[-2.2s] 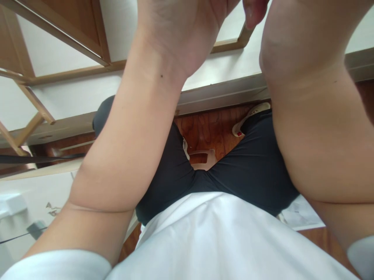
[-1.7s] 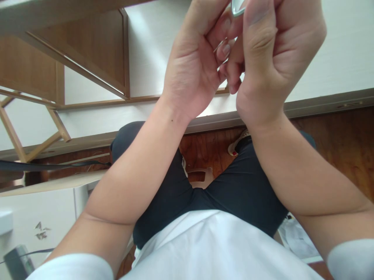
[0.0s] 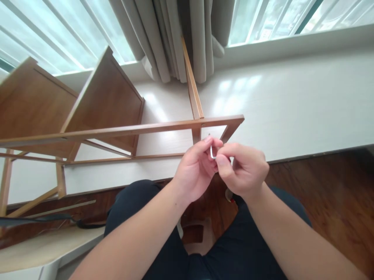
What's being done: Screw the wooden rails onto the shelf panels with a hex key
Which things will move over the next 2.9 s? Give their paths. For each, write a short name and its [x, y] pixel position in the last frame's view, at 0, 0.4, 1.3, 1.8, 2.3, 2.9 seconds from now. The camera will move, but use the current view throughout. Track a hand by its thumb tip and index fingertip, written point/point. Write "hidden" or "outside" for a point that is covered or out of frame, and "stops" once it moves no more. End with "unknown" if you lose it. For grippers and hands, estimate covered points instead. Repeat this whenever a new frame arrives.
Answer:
silver L-shaped hex key: [212, 151] [207, 145] [207, 142] stops
left hand: [211, 135]/[219, 146] [208, 134]/[217, 145] [207, 131]/[219, 141] [206, 132]/[219, 143] [206, 132]/[216, 140] [194, 126]/[215, 148]
right hand: [218, 157]/[220, 167] [213, 155]/[214, 162] [208, 154]/[211, 157] [207, 154]/[209, 161] [211, 148]/[211, 159] [216, 145]/[212, 156]

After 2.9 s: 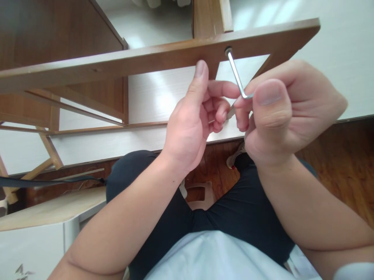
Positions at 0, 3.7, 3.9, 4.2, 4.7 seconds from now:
silver L-shaped hex key: [237, 76] hidden hidden [342, 57] [327, 51]
small metal screw: [228, 51] hidden [220, 52] stops

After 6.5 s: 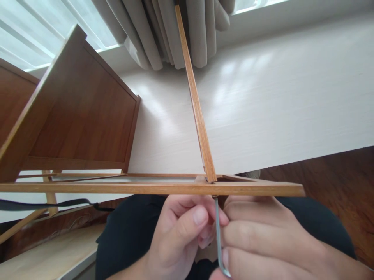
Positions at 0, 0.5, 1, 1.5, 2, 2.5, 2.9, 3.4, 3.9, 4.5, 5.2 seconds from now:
silver L-shaped hex key: [219, 237] [216, 232] [227, 236] [229, 234] [227, 236] [226, 235] [225, 227] [224, 223] [227, 227] [225, 224] [223, 224]
small metal screw: hidden hidden [216, 187] [213, 184] [213, 187] [214, 187] [215, 180] [212, 178] stops
left hand: [205, 210]/[220, 229] [219, 215]/[219, 218] [224, 211]/[225, 208] [225, 210]/[227, 208] [221, 212]/[229, 210] [216, 205]/[222, 213] [218, 203]/[225, 208] [218, 200]/[222, 204] [222, 204]/[226, 204] [226, 210]/[228, 206] [222, 208]/[224, 208]

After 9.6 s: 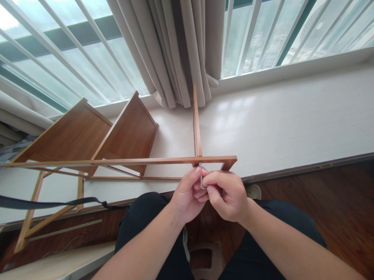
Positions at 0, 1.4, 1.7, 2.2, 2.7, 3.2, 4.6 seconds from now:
right hand: [209, 187]/[205, 193] [204, 189]/[208, 194] [208, 189]/[207, 193] [208, 187]/[206, 192] [208, 185]/[204, 181] [203, 191]/[213, 195] [205, 189]/[206, 191]

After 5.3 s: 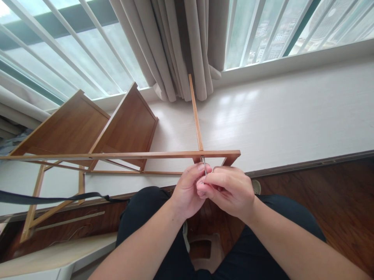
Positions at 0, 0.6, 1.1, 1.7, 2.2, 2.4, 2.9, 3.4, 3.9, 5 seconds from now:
right hand: [201, 188]/[201, 188] [197, 187]/[210, 192] [197, 188]/[210, 193] [197, 187]/[209, 193] [199, 184]/[203, 188] [203, 184]/[204, 188] [210, 180]/[206, 189] [211, 182]/[206, 187] [206, 185]/[207, 189] [207, 181]/[207, 188]

